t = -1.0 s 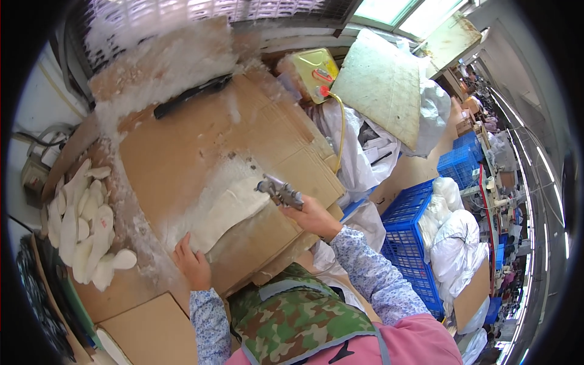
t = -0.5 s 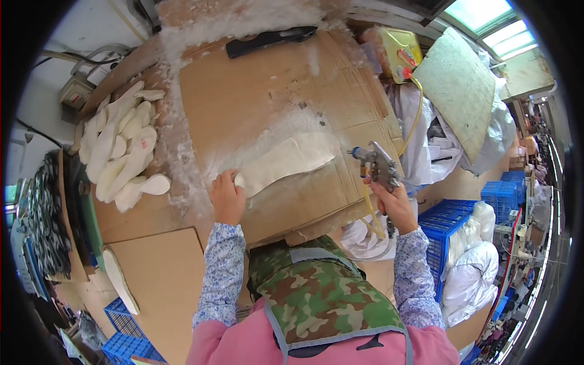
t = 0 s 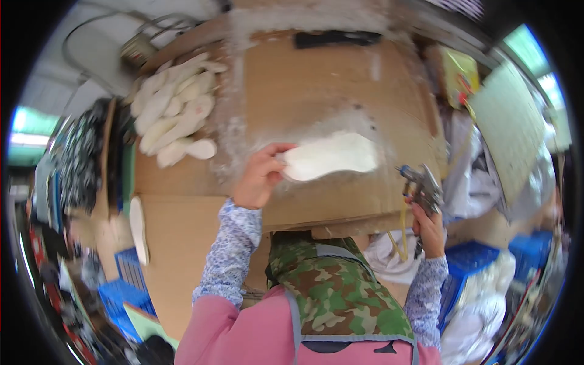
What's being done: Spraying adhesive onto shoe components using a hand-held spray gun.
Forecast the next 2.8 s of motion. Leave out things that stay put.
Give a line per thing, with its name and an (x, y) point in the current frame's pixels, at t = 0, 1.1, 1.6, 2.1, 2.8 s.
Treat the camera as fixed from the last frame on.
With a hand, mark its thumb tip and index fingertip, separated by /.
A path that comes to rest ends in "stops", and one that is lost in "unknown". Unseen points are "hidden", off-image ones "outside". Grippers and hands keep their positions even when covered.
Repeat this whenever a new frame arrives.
metal spray gun: (423, 190) (355, 180) (358, 178) (386, 214) (413, 224)
white insole: (328, 156) (161, 221) (151, 224) stops
white insole with red mark: (182, 127) (182, 127) (182, 127) (190, 124) (284, 157)
left hand: (281, 161)/(294, 146) (159, 259)/(152, 255) (163, 223)/(157, 217) (184, 131)/(182, 120) (284, 168)/(276, 149)
right hand: (416, 207)/(413, 199) (355, 200)/(354, 186) (359, 201)/(358, 184) (382, 232)/(382, 220) (403, 240)/(402, 232)

